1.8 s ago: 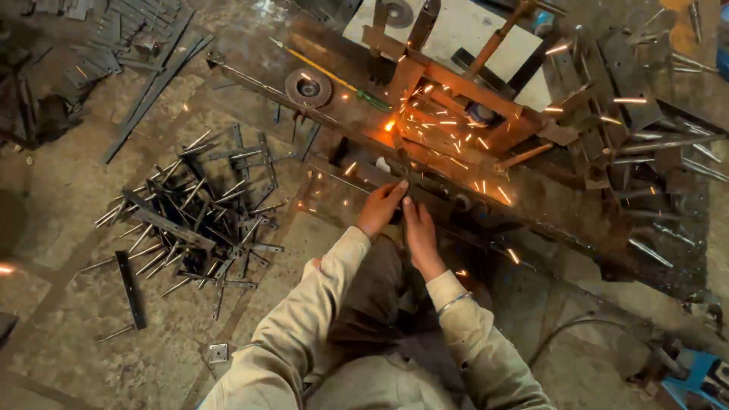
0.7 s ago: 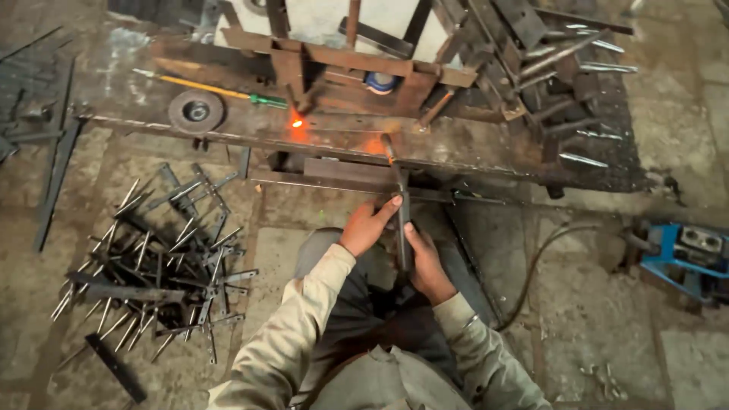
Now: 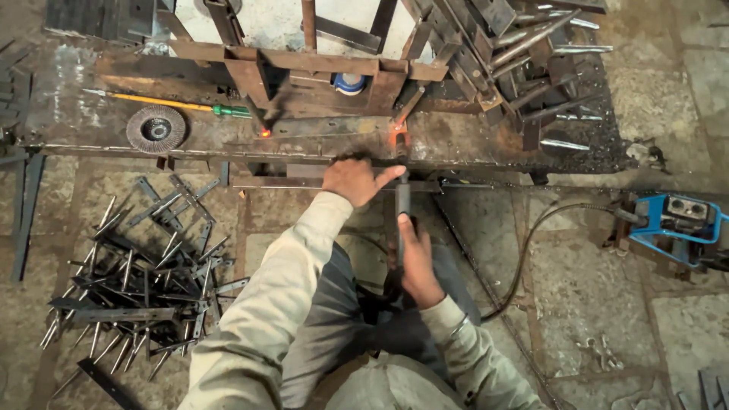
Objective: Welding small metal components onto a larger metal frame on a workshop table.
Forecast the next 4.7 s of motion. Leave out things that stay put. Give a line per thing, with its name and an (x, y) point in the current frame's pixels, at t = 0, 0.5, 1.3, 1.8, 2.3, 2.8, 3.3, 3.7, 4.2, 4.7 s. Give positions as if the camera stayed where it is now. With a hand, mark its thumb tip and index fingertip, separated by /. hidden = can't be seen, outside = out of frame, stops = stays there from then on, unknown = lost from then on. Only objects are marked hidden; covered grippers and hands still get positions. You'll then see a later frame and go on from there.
right hand: (405, 217)/(401, 223) (396, 213)/(392, 222) (396, 211)/(390, 213) stops

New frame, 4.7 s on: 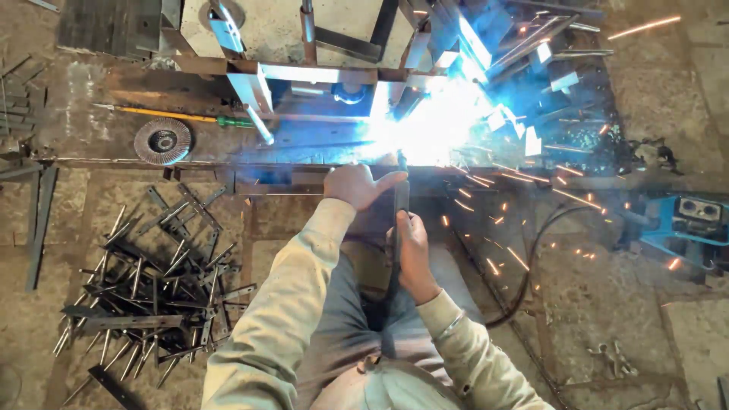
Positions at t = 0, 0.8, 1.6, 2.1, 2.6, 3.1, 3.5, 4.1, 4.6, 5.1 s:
welding torch: (402, 196) (423, 199) (420, 213) (411, 216) (412, 217) (408, 215) (406, 215) (407, 214) (402, 215) (398, 217)
left hand: (403, 177)/(365, 186) (405, 181)/(361, 186) (401, 177)/(376, 168) (281, 133)/(271, 128) (261, 101)/(253, 107) (257, 106)/(255, 111) (256, 99)/(250, 104) (256, 98)/(254, 103) (261, 125)/(259, 127) (279, 157)/(277, 155)
right hand: (402, 213)/(395, 216) (421, 217)/(412, 220) (412, 238)/(410, 231) (394, 239)/(408, 229) (397, 243)/(403, 229) (391, 241)/(401, 232) (388, 241)/(401, 232) (388, 240)/(391, 236) (384, 241)/(390, 236) (382, 243)/(387, 237)

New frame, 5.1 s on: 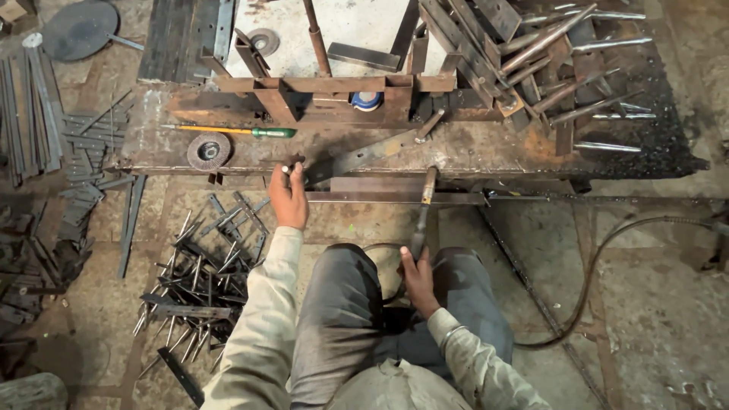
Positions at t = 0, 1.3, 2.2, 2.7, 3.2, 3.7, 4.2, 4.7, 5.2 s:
welding torch: (420, 225) (425, 230) (433, 232) (415, 235) (415, 235) (408, 239) (414, 244) (414, 239) (425, 243)
flat steel bar with two pins: (362, 157) (256, 318) hidden hidden hidden hidden hidden hidden hidden
flat steel bar with two pins: hidden hidden hidden hidden hidden (511, 37) (507, 5) outside (415, 83)
left hand: (298, 166)/(299, 165) (264, 302)/(261, 309) (158, 326)/(164, 333) (373, 168)/(356, 157) (543, 97)/(528, 84) (537, 56)/(511, 36) (510, 18)/(474, 14) outside (336, 11)/(329, 47)
right hand: (403, 250)/(411, 246) (405, 243)/(410, 236) (416, 254)/(418, 252) (402, 255)/(404, 263) (403, 257)/(405, 260) (398, 261)/(408, 257) (404, 264)/(413, 258) (401, 261)/(412, 257) (412, 263)/(415, 256)

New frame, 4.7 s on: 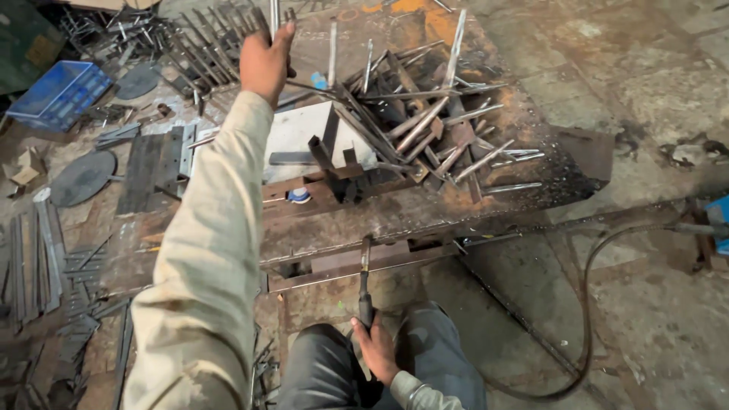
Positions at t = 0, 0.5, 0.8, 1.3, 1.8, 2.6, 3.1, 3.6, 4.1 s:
welding torch: (364, 296) (369, 298) (380, 288) (381, 285) (376, 286) (374, 285) (362, 293) (377, 281) (373, 285)
flat steel bar with two pins: (302, 82) (263, 166) (283, 227) (302, 232) (294, 232) (303, 236) (249, 216) (189, 306) (271, 222)
left hand: (288, 23)/(286, 49) (174, 133)/(185, 157) (229, 212)/(230, 230) (249, 235)/(241, 235) (233, 223)/(207, 222) (362, 190)/(359, 192) (205, 163)/(227, 183) (192, 263)/(198, 286) (202, 191)/(208, 207)
right hand: (353, 321)/(369, 315) (358, 320)/(365, 313) (366, 315)/(371, 310) (369, 310)/(372, 306) (365, 312)/(368, 311) (365, 312)/(368, 303) (353, 323)/(367, 306) (363, 308)/(373, 301) (361, 311)/(373, 298)

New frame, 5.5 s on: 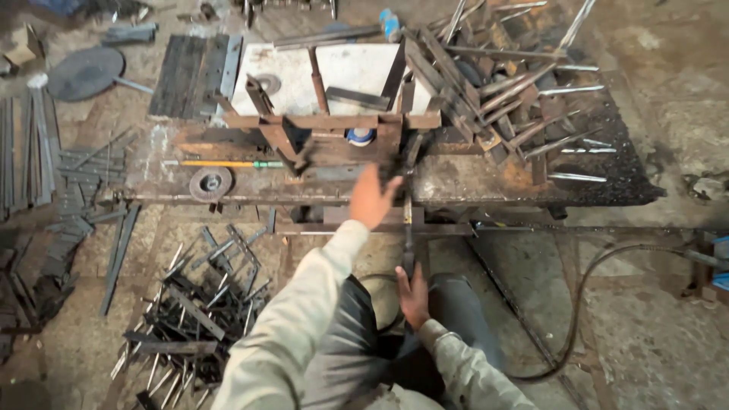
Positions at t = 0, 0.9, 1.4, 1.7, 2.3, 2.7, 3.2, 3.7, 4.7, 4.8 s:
welding torch: (408, 248) (413, 247) (414, 246) (413, 245) (407, 248) (411, 245) (426, 242) (424, 247) (415, 247) (414, 247)
flat steel bar with two pins: (342, 173) (346, 215) (331, 184) (346, 178) (332, 181) (345, 184) (332, 177) (318, 255) (344, 175) (344, 176)
left hand: (397, 179)/(373, 163) (346, 148)/(347, 177) (301, 131)/(288, 155) (274, 141)/(275, 149) (398, 154)/(388, 152) (428, 165)/(406, 152) (370, 142)/(381, 149) (326, 188)/(316, 215) (288, 159)/(274, 156) (291, 162)/(273, 156)
right hand: (398, 268)/(405, 263) (401, 266)/(419, 260) (402, 264)/(411, 261) (401, 264)/(417, 257) (399, 267)/(417, 259) (399, 266)/(410, 262) (410, 264)/(423, 257) (410, 264)/(422, 260) (403, 266)/(408, 264) (401, 266)/(409, 262)

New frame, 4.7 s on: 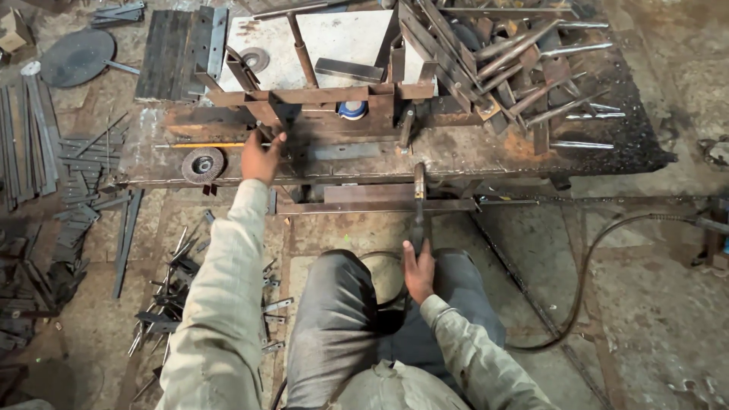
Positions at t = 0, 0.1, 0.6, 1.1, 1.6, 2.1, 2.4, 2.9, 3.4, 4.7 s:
welding torch: (418, 222) (417, 223) (419, 223) (425, 222) (425, 221) (415, 224) (413, 222) (418, 222) (415, 222) (398, 197)
left hand: (285, 136)/(270, 134) (288, 139)/(269, 133) (274, 132)/(272, 136) (251, 159)/(253, 156) (286, 178)/(288, 177) (270, 130)/(264, 127) (267, 149)/(262, 146) (271, 134)/(262, 137) (270, 147)/(262, 153) (261, 135)/(273, 149)
right hand: (406, 242)/(412, 240) (404, 242)/(412, 238) (406, 242)/(411, 240) (411, 241)/(419, 232) (411, 242)/(418, 233) (403, 243)/(410, 234) (402, 244)/(409, 234) (406, 243)/(406, 242) (403, 243)/(405, 238) (394, 210)/(398, 212)

